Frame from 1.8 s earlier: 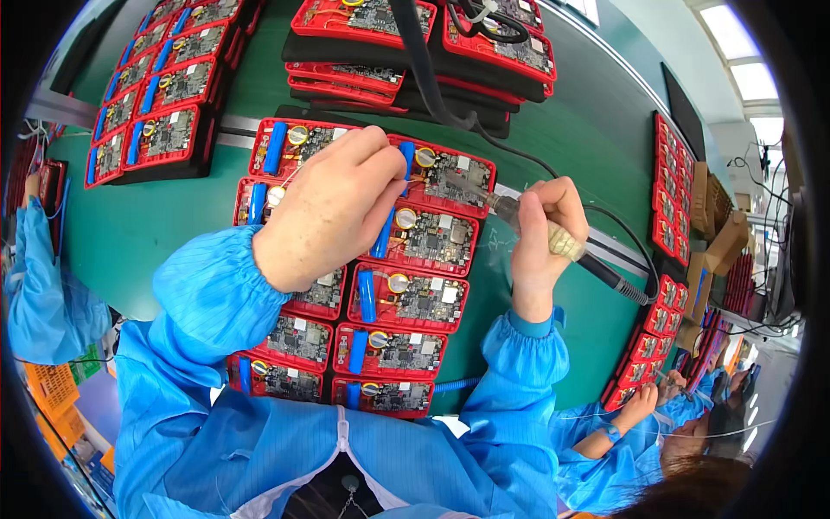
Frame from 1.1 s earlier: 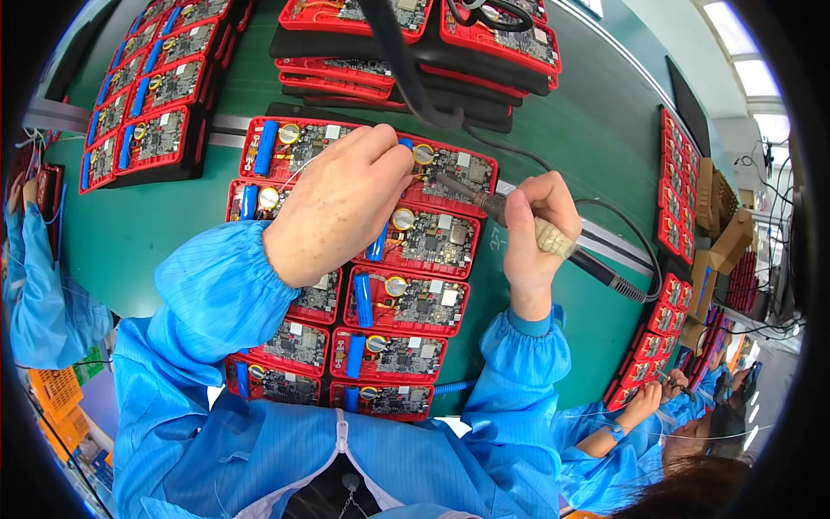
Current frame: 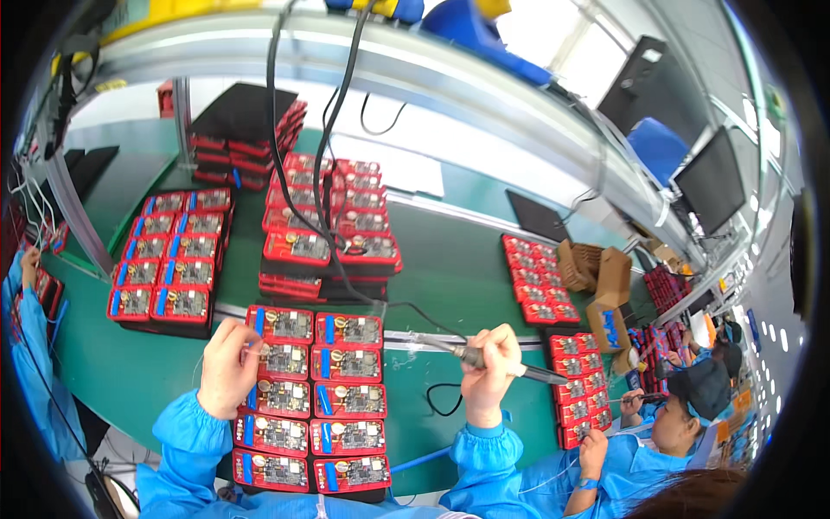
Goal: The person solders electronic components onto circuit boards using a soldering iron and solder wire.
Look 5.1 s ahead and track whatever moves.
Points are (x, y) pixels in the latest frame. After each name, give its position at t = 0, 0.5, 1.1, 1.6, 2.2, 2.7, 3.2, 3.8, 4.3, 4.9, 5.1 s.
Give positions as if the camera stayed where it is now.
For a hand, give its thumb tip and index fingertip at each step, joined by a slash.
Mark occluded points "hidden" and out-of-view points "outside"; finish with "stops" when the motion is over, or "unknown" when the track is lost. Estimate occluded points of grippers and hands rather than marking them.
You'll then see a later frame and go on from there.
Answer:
soldering iron with tape-wrapped grip: (493, 362) (609, 135) (391, 391) (308, 337) (300, 325) (360, 320) (388, 339) (335, 341) stops
thin silver solder wire: (252, 350) (216, 402) (216, 391) (265, 330) (223, 335) (227, 332) (267, 336) (280, 339) stops
left hand: (256, 345)/(254, 342) (209, 385)/(203, 385) (215, 372)/(211, 372) (276, 325)/(269, 319) (277, 327)/(274, 325) (280, 327)/(277, 326) (273, 329)/(271, 325) stops
right hand: (487, 343)/(485, 351) (581, 95)/(599, 102) (372, 427)/(387, 353) (297, 341)/(289, 332) (296, 331)/(284, 321) (353, 327)/(342, 316) (372, 326)/(385, 313) (313, 331)/(322, 330) stops

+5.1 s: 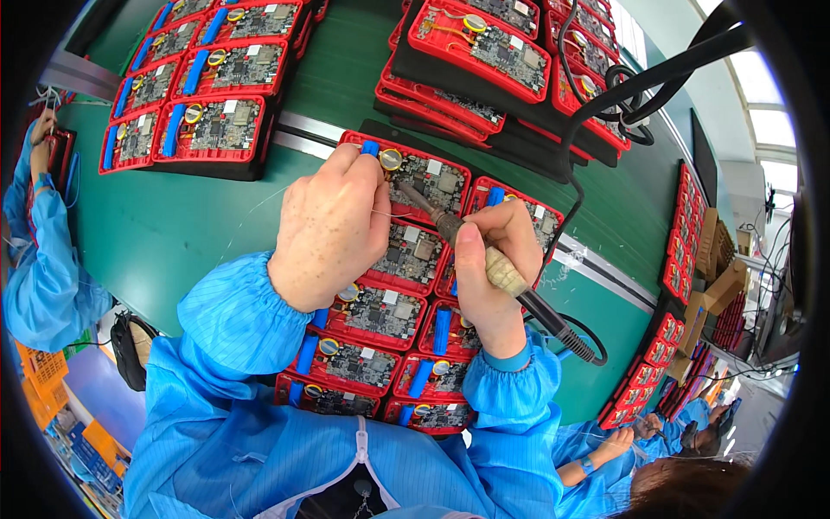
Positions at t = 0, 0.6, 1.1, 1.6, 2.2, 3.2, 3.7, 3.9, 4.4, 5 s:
soldering iron with tape-wrapped grip: (492, 261) (493, 261) (502, 260) (539, 308) (422, 293) (602, 345) (476, 327) (471, 325) (467, 326) (464, 328)
thin silver solder wire: (383, 214) (382, 214) (383, 213) (304, 293) (337, 284) (337, 284) (348, 290) stops
left hand: (375, 188)/(370, 187) (374, 189)/(369, 186) (376, 187)/(369, 186) (318, 259)/(323, 246) (351, 271)/(353, 262) (356, 267)/(356, 260) (358, 260)/(351, 262) (354, 261)/(351, 260) (352, 260)/(344, 265) (347, 258)/(346, 258)
right hand: (455, 225)/(473, 229) (455, 225)/(473, 228) (468, 221)/(482, 227) (512, 284)/(540, 270) (384, 302)/(387, 282) (570, 342)/(603, 301) (438, 303)/(464, 294) (433, 303)/(458, 293) (430, 301)/(455, 294) (426, 303)/(450, 291)

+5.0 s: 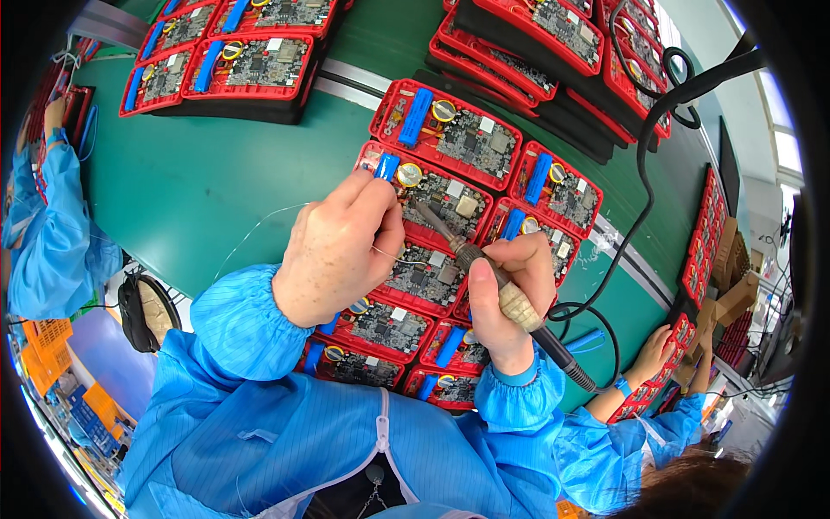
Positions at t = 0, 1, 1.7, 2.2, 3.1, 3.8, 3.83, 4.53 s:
soldering iron with tape-wrapped grip: (504, 293) (543, 314) (434, 285) (571, 319) (479, 351) (475, 353) (474, 353) (484, 354)
thin silver solder wire: (383, 252) (382, 247) (361, 302) (366, 302) (390, 299) (392, 299) (392, 300) (387, 294)
left hand: (386, 212)/(386, 210) (387, 208)/(385, 207) (382, 274)/(382, 266) (387, 272)/(385, 265) (374, 274)/(370, 272) stops
right hand: (468, 264)/(493, 254) (509, 286)/(539, 274) (424, 293)/(406, 275) (551, 299)/(558, 292) (444, 325)/(473, 317) (438, 328)/(466, 317) (438, 328)/(465, 317) (448, 330)/(477, 319)

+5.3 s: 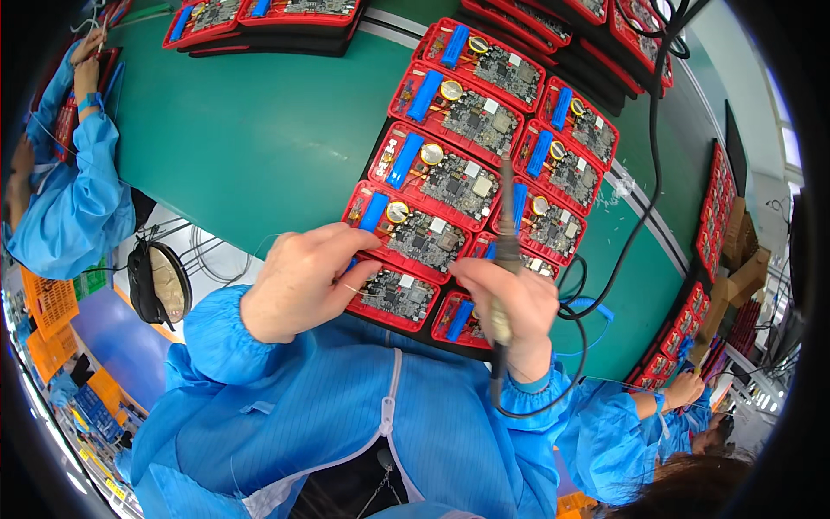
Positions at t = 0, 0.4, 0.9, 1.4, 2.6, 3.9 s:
soldering iron with tape-wrapped grip: (503, 288) (436, 272) (643, 307) (495, 324) (479, 320) (506, 329)
thin silver solder wire: (355, 289) (368, 277) (361, 271) (366, 268) (380, 266) (371, 266)
left hand: (371, 264)/(373, 248) (387, 252)/(388, 244) (384, 243)/(378, 237) (379, 238)/(377, 232) stops
right hand: (457, 283)/(466, 259) (419, 276)/(407, 259) (634, 289)/(657, 255) (463, 301)/(491, 291) (447, 296)/(470, 288) (477, 315)/(508, 291)

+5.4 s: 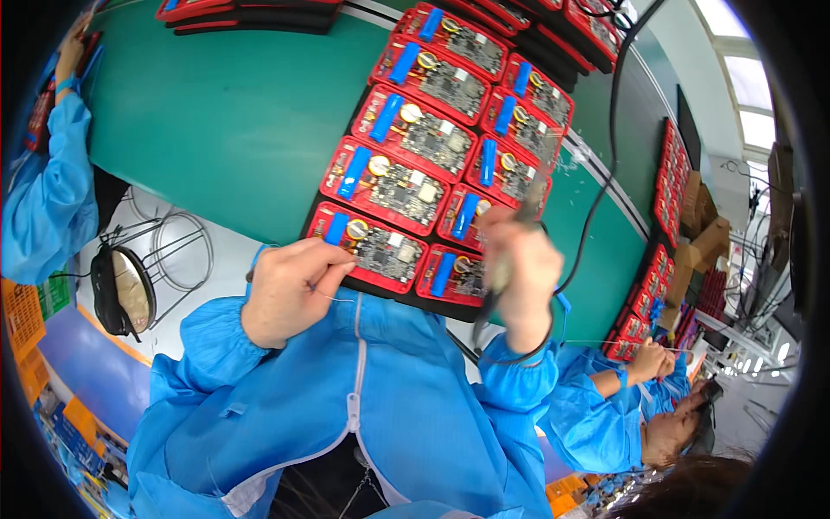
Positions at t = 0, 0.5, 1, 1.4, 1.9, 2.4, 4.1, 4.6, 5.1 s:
soldering iron with tape-wrapped grip: (508, 253) (553, 288) (451, 324) (445, 323) (444, 326) (460, 329) (445, 323) (450, 321) (443, 322)
thin silver solder wire: (327, 295) (334, 297) stops
right hand: (487, 248)/(485, 236) (552, 304)/(555, 238) (419, 308)/(441, 293) (410, 311)/(434, 294) (408, 313)/(434, 295) (420, 317)/(447, 297) (409, 309)/(431, 293) stops

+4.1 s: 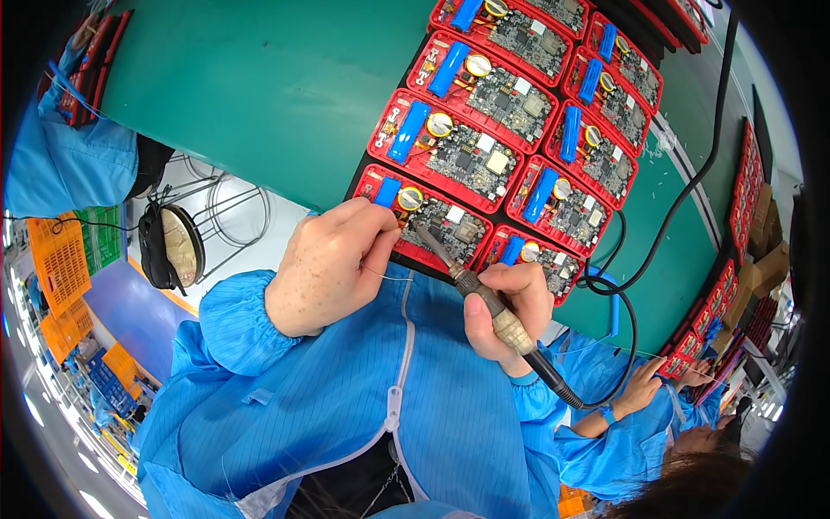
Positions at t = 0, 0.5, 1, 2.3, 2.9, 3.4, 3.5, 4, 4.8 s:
soldering iron with tape-wrapped grip: (499, 317) (505, 316) (497, 314) (575, 309) (546, 294) (689, 307) (677, 314) (583, 343) (577, 342)
thin silver solder wire: (381, 275) (381, 273) (380, 274) (468, 318) (485, 308) (486, 309) (489, 308) (498, 302) (499, 303)
left hand: (387, 236)/(388, 230) (387, 234)/(387, 229) (387, 234)/(388, 230) (480, 281)/(484, 269) (497, 277)/(503, 267) (496, 276)/(499, 272) (499, 276)/(502, 272) (499, 273)/(502, 272) (494, 269)/(495, 272)
right hand: (460, 295)/(488, 280) (464, 294)/(493, 280) (458, 294)/(486, 278) (546, 301)/(553, 289) (524, 296)/(521, 286) (683, 316)/(708, 245) (680, 346)/(690, 264) (561, 327)/(577, 314) (553, 325)/(569, 311)

